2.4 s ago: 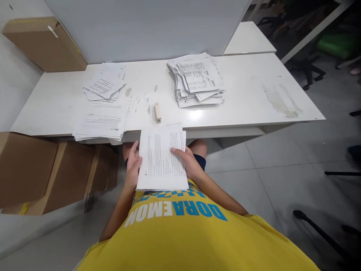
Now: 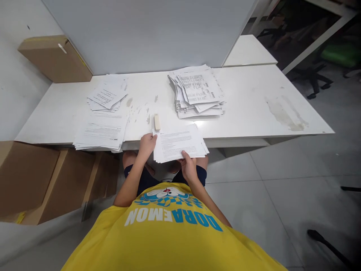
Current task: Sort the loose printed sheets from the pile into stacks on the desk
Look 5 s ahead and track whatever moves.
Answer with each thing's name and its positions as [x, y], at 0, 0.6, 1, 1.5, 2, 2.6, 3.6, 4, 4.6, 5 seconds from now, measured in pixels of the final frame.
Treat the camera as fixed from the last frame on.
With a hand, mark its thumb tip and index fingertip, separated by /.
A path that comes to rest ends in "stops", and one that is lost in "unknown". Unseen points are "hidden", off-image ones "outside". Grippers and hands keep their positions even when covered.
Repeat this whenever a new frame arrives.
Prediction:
thick set of printed text sheets: [179, 143] [183, 142] [184, 142] [185, 142] [188, 140] [199, 130] [199, 87] stops
thin set of printed text sheets: [102, 131] [102, 131] [102, 131] [102, 131] [102, 131] [102, 131] [102, 131] [102, 131] [104, 138] [118, 154]
left hand: [156, 136]/[152, 142] [160, 134]/[162, 123] [158, 135]/[162, 127] [157, 135]/[163, 127] [161, 136]/[163, 128] [159, 133]/[162, 126] [94, 171]/[85, 162] [105, 153]/[108, 155] [110, 153]/[113, 159] [111, 161]/[116, 157]
right hand: [183, 151]/[185, 143] [183, 152]/[186, 143] [183, 151]/[186, 142] [183, 151]/[186, 145] [185, 149]/[190, 143] [200, 141]/[202, 137] [204, 87]/[206, 76] [130, 126]/[129, 120] [126, 136]/[123, 127] [135, 152]/[135, 146]

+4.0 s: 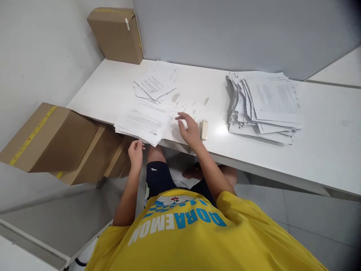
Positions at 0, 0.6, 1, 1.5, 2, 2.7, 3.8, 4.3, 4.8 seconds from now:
thin set of printed text sheets: [144, 121] [146, 125] [156, 147] [175, 169] [219, 161] [228, 159] [231, 155] [282, 123] [268, 94]
cream stapler: [204, 129] [204, 129] [204, 129] [204, 129] [204, 129] [204, 129] [206, 123] [207, 122] [208, 127]
left hand: [141, 140]/[142, 142] [147, 143]/[147, 148] [148, 152]/[149, 147] [164, 169]/[164, 164] [193, 147]/[193, 140] [199, 138]/[202, 128] [198, 139]/[207, 133] [194, 140]/[208, 130] [194, 144]/[204, 130]
right hand: [178, 121]/[177, 114] [166, 129]/[165, 119] [174, 150]/[173, 143] [184, 166]/[180, 159] [224, 169]/[227, 157] [231, 167]/[237, 159] [234, 164]/[236, 154] [281, 135]/[286, 127] [281, 93]/[297, 84]

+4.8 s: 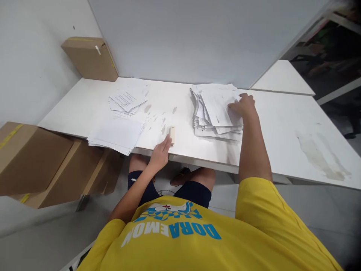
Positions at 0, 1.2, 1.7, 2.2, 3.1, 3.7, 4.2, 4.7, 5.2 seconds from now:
set of mostly blank white sheets: [117, 132] [141, 157] [145, 162] [148, 174] [148, 176] [159, 174] [190, 165] [191, 160] [196, 156]
left hand: [165, 152]/[171, 139] [142, 183]/[146, 176] [128, 164]/[128, 159] [130, 171]/[135, 168] [116, 159]/[129, 146] [141, 170]/[145, 163] [165, 168]/[164, 169] [166, 150]/[169, 144] [167, 150]/[168, 144]
right hand: [229, 103]/[239, 96] [153, 162]/[152, 157] [158, 168]/[155, 162] [159, 175]/[156, 174] [158, 178]/[155, 166] [167, 172]/[165, 167] [199, 175]/[204, 165] [193, 170]/[193, 165] [198, 167]/[198, 162]

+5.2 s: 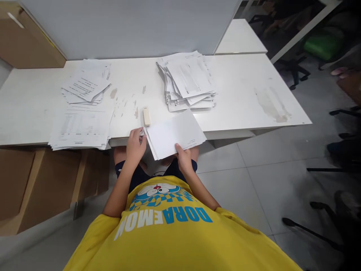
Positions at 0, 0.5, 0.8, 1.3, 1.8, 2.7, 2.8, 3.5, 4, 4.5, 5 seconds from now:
set of mostly blank white sheets: [175, 134] [176, 133] [176, 134] [177, 134] [176, 136] [176, 136] [176, 136] [180, 129] [197, 79] [189, 83] [189, 83]
set of sheets printed with tables: [81, 127] [81, 127] [81, 127] [81, 127] [81, 127] [81, 127] [81, 127] [81, 127] [81, 127] [84, 138] [97, 147]
left hand: [144, 135]/[144, 129] [149, 139]/[150, 132] [150, 138]/[149, 128] [148, 137]/[147, 142] [148, 138]/[144, 148] [146, 129]/[150, 119] [144, 130]/[151, 120] [139, 136]/[150, 121] [115, 145]/[104, 130] [93, 155]/[101, 143] [106, 165]/[109, 152]
right hand: [177, 144]/[177, 139] [175, 144]/[177, 139] [173, 144]/[175, 138] [175, 144]/[178, 139] [173, 147]/[176, 141] [173, 146]/[173, 143] [173, 146]/[173, 143] [180, 142]/[181, 139] [202, 79]/[207, 75] [141, 123]/[139, 124] [110, 154]/[109, 151]

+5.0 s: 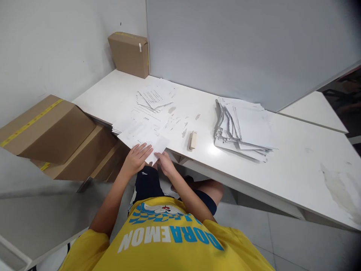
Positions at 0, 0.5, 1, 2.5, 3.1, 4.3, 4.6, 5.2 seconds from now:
set of sheets printed with tables: [144, 140] [152, 142] [152, 152] [151, 138] [150, 135] [161, 127] [165, 124] [162, 131]
left hand: [144, 158]/[152, 149] [131, 142]/[142, 137] [139, 156]/[146, 151] [127, 133]/[126, 126] [141, 126]/[134, 123] [145, 132]/[142, 125] [143, 129]/[144, 123] [142, 128]/[144, 124]
right hand: [154, 152]/[153, 149] [165, 152]/[165, 147] [162, 157]/[161, 155] [164, 154]/[166, 149] [161, 149]/[161, 141] [181, 140]/[181, 136] [184, 135]/[184, 134] [184, 134]/[183, 134]

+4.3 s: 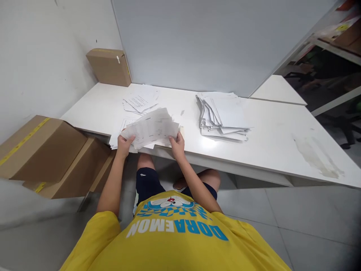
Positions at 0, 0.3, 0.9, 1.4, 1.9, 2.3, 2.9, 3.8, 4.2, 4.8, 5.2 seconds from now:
set of sheets printed with tables: [151, 129] [152, 124] [151, 131] [190, 159] [204, 151] [205, 152] [205, 151] [246, 111] [228, 111] stops
left hand: [135, 135]/[133, 130] [133, 132]/[134, 127] [132, 132]/[133, 128] [168, 161]/[168, 156] [179, 145]/[183, 137] [181, 141]/[188, 136] [180, 140]/[187, 137] [177, 140]/[187, 136] [177, 145]/[184, 134] [170, 150]/[175, 140] [169, 145]/[174, 138]
right hand: [170, 136]/[170, 133] [171, 131]/[171, 130] [171, 130]/[170, 130] [209, 167]/[207, 165] [218, 159]/[215, 156] [221, 160]/[217, 158] [220, 159]/[216, 157] [246, 121]/[249, 126] [232, 126]/[257, 125] [224, 152]/[235, 145] [218, 156]/[226, 147]

